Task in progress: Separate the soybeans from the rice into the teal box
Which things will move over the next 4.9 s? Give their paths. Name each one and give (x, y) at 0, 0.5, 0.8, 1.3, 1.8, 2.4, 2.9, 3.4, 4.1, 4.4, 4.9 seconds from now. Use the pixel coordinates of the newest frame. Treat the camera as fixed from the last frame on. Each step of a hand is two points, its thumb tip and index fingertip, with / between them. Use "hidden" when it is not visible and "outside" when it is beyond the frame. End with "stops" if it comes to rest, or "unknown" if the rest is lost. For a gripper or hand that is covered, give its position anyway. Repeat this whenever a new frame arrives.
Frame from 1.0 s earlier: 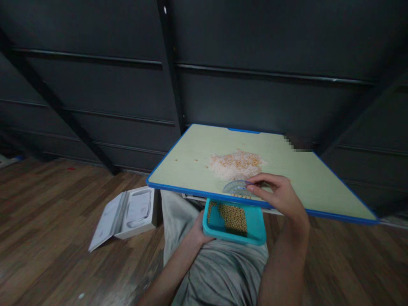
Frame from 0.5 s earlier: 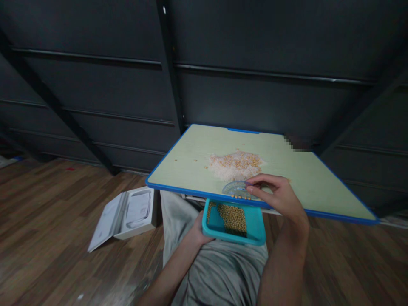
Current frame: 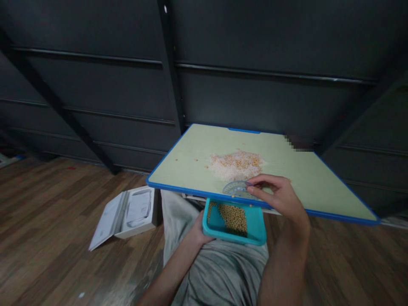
teal plastic box: (234, 221) (234, 221) (234, 222) (233, 220) (234, 220) (234, 221) (234, 222) (215, 215) (210, 212) (214, 214) (218, 220)
clear plastic protractor: (238, 188) (238, 185) (270, 173) (295, 177) (291, 180) (259, 192) (254, 186) (207, 174) (215, 165) (248, 166) (238, 189)
left hand: (219, 207)/(227, 206) (219, 208)/(226, 208) (219, 207)/(229, 206) (220, 210)/(228, 206) (219, 205)/(229, 206) (221, 203)/(232, 203) (222, 204)/(233, 202) (199, 198)/(212, 194) (199, 201)/(201, 207) (199, 206)/(204, 209) (204, 208)/(211, 196)
right hand: (247, 189)/(246, 187) (249, 185)/(248, 184) (282, 177)/(283, 175) (305, 178)/(306, 177) (302, 182)/(304, 180) (270, 194)/(270, 192) (267, 187)/(266, 185) (216, 176)/(209, 175) (226, 168)/(220, 166) (256, 169)/(255, 167) (248, 186)/(247, 186)

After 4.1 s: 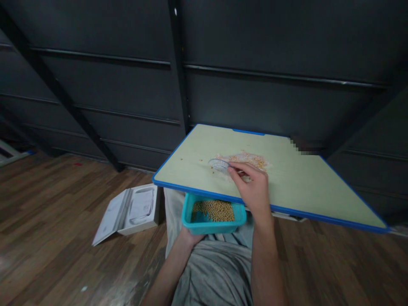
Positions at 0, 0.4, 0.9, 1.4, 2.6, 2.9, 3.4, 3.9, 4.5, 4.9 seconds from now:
teal plastic box: (214, 212) (217, 215) (221, 221) (217, 217) stops
clear plastic protractor: (220, 165) (253, 168) (243, 190) (250, 172) (245, 179) (245, 179) (244, 182) (242, 189) (248, 187) (255, 189)
left hand: (202, 201)/(204, 207) (203, 206)/(207, 208) (207, 208)/(214, 196) (203, 210)/(211, 202) (206, 208)/(218, 204) (207, 212)/(213, 212) (206, 211)/(213, 210) unknown
right hand: (231, 169)/(225, 167) (261, 170)/(261, 169) (253, 187)/(251, 187) (261, 174)/(259, 173) (255, 179)/(252, 178) (255, 179)/(252, 177) (254, 182)/(251, 181) (251, 188)/(248, 186) (257, 187)/(256, 186) (264, 189)/(263, 189)

